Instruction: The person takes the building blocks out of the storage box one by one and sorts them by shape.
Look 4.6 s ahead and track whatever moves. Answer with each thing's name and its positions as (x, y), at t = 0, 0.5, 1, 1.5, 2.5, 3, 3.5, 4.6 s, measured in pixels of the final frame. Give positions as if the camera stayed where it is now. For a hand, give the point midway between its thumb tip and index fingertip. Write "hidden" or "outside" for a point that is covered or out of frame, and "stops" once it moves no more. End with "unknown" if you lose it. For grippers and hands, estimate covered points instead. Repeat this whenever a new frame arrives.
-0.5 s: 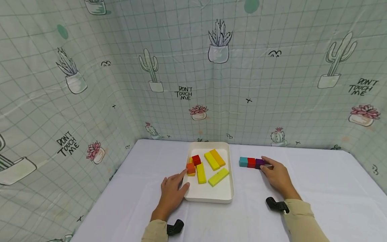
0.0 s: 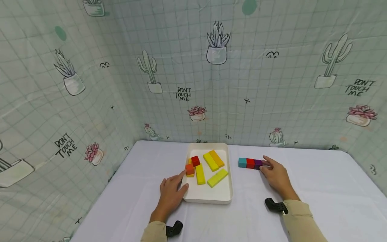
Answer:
right hand: (263, 160) (266, 159) (266, 157) (250, 158) (223, 155) (214, 153) (205, 156) (197, 158)

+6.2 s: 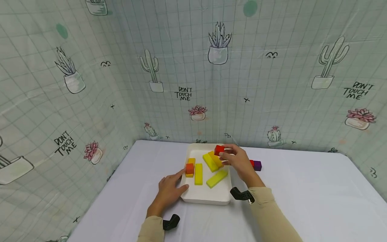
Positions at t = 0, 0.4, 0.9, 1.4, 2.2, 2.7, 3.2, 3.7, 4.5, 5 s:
red cube block: (220, 150) (229, 152) (247, 155) (258, 155) (267, 159) (268, 162) (266, 165) stops
right hand: (222, 149) (232, 151) (249, 152) (261, 152) (269, 156) (270, 159) (268, 162) (268, 163) (269, 163) (272, 160)

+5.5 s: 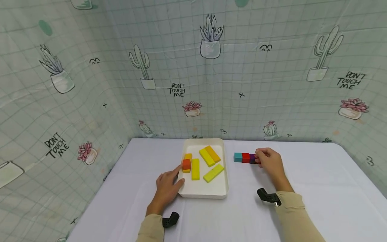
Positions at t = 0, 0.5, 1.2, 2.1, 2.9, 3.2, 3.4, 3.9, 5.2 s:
right hand: (257, 150) (245, 151) (235, 149) (214, 149) (200, 154) (197, 155) (194, 157) (191, 160) (191, 160)

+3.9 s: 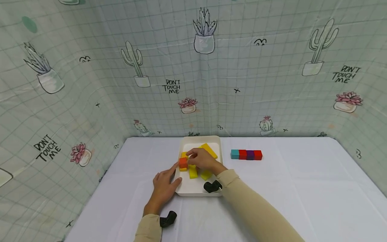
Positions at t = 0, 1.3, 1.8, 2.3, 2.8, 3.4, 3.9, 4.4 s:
orange cube block: (183, 163) (184, 160) (191, 156) (196, 155) (203, 153) (214, 154) (221, 154) (231, 153)
right hand: (188, 158) (188, 158) (194, 155) (199, 152) (206, 150) (216, 151) (224, 150) (233, 149)

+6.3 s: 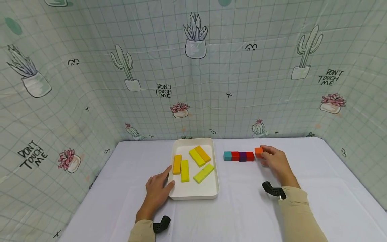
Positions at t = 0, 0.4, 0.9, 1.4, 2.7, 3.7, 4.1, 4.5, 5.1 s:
right hand: (262, 148) (261, 150) (262, 151) (262, 152) (238, 151) (209, 159) (204, 162) (202, 166) (204, 170)

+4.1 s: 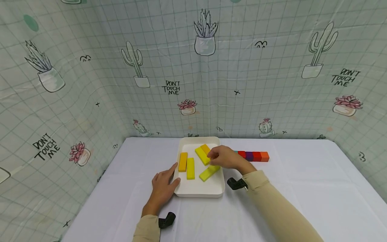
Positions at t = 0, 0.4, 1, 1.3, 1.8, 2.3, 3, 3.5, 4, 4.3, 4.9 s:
lime-yellow rectangular block: (209, 172) (209, 172) (207, 174) (206, 174) (202, 173) (202, 172) (202, 173) (201, 172) (204, 165) (208, 161) (220, 157)
right hand: (210, 160) (209, 164) (210, 168) (210, 170) (207, 169) (209, 168) (210, 169) (210, 168) (211, 162) (215, 156) (225, 148)

